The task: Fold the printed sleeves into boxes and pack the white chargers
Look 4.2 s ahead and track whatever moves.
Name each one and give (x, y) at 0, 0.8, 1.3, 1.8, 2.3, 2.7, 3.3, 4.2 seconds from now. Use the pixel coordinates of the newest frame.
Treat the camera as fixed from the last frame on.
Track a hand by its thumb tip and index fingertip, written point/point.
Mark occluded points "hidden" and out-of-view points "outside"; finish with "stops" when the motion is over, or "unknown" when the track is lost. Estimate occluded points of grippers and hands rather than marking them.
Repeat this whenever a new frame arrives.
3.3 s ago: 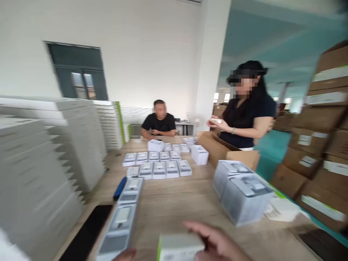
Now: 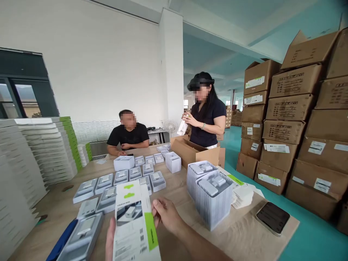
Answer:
white and green printed sleeve box: (134, 223) (151, 211) (142, 212) (135, 215) (140, 223) (135, 227) (138, 229) (138, 239)
right hand: (153, 206)/(154, 223) (158, 204)/(157, 208) (151, 215)/(146, 222) (152, 218)/(155, 198) (155, 215)/(151, 193) (155, 216)/(143, 199) (158, 224)/(147, 216) (145, 244)/(137, 248)

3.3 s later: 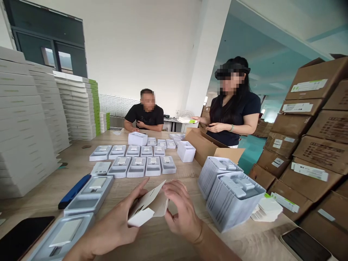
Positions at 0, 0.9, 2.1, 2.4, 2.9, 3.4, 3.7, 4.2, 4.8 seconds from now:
white and green printed sleeve box: (147, 205) (146, 215) (147, 218) (146, 217) (148, 212) (139, 213) (137, 213) (158, 191) (154, 199)
left hand: (134, 229)/(145, 180) (136, 237)/(150, 188) (135, 251)/(151, 194) (134, 252)/(156, 201) (150, 219)/(158, 195) (148, 229)/(162, 192) (144, 226)/(161, 188) (155, 210)/(149, 177) (151, 211)/(152, 178)
right hand: (169, 208)/(160, 195) (155, 225)/(146, 225) (163, 222)/(148, 216) (158, 223)/(149, 228) (154, 224)/(147, 227) (161, 202)/(169, 200) (158, 209)/(165, 205) (169, 189)/(168, 184) (174, 186)/(171, 177)

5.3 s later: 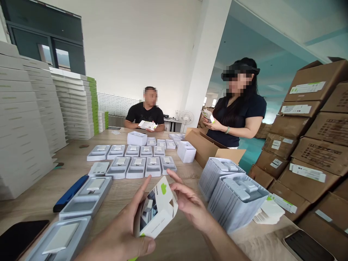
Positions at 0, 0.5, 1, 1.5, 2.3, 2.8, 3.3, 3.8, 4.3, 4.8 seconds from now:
white and green printed sleeve box: (156, 210) (156, 218) (159, 196) (161, 197) (159, 192) (166, 222) (151, 214) (147, 223) (145, 213) (147, 214)
left hand: (155, 236)/(146, 180) (149, 231)/(151, 183) (153, 198)/(154, 188) (152, 196)/(154, 189) (147, 191)/(151, 191) (150, 213)/(159, 186) (147, 208)/(155, 198) (145, 201)/(155, 206) (148, 204)/(155, 199) (150, 206)/(156, 202)
right hand: (179, 201)/(169, 190) (177, 204)/(178, 201) (171, 200)/(163, 198) (173, 192)/(167, 188) (175, 201)/(173, 182) (174, 188)/(170, 189) (177, 181)/(177, 181) (137, 170)/(136, 168) (94, 176)/(96, 172) (95, 172)/(100, 172)

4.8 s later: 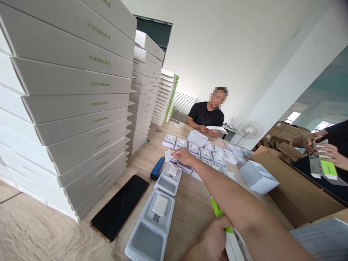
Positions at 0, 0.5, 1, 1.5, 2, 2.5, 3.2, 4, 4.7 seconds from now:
white and green printed sleeve box: (231, 233) (243, 247) (246, 253) (256, 235) (247, 236) (231, 228) outside outside (253, 260)
plastic tray with white charger: (232, 178) (232, 178) (232, 178) (236, 208) (235, 224) (244, 234) hidden hidden hidden
small white instruction leaflet: (171, 156) (238, 156) (254, 183) hidden hidden hidden hidden hidden hidden
left hand: (236, 227)/(242, 226) (242, 233)/(259, 259) (248, 222)/(261, 257) (248, 255)/(251, 206) (242, 259)/(242, 206) (218, 241)/(222, 204) (273, 238)/(242, 197) (260, 236)/(245, 230) outside/(243, 223)
right hand: (171, 156)/(173, 157) (252, 148)/(246, 155) (260, 187)/(248, 186) (242, 222)/(240, 204) outside/(252, 220) outside/(257, 220) (293, 247)/(279, 217) (281, 243)/(266, 244) (275, 236)/(264, 237)

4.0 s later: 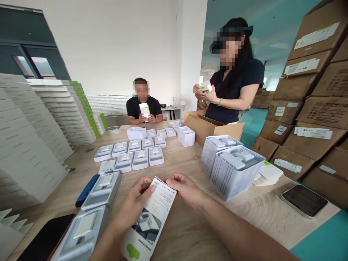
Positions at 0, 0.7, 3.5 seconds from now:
white and green printed sleeve box: (151, 220) (163, 202) hidden
left hand: (156, 186)/(155, 188) (165, 209)/(159, 183) (148, 185)/(145, 163)
right hand: (167, 180)/(168, 186) (167, 178)/(170, 182) (174, 180)/(170, 170)

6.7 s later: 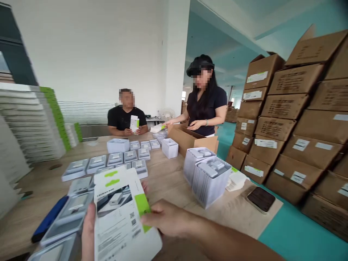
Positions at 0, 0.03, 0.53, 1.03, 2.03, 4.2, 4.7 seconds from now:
white and green printed sleeve box: (121, 216) (116, 217) (130, 215) (135, 214) (132, 206) hidden hidden
left hand: (91, 201)/(134, 187) (91, 201)/(134, 187) (123, 195)/(143, 197) (134, 204)/(145, 208) (125, 231)/(133, 188) unknown
right hand: (142, 215)/(147, 224) (131, 225)/(139, 233) (140, 198)/(146, 182) (150, 184)/(142, 188) (151, 200)/(144, 177) unknown

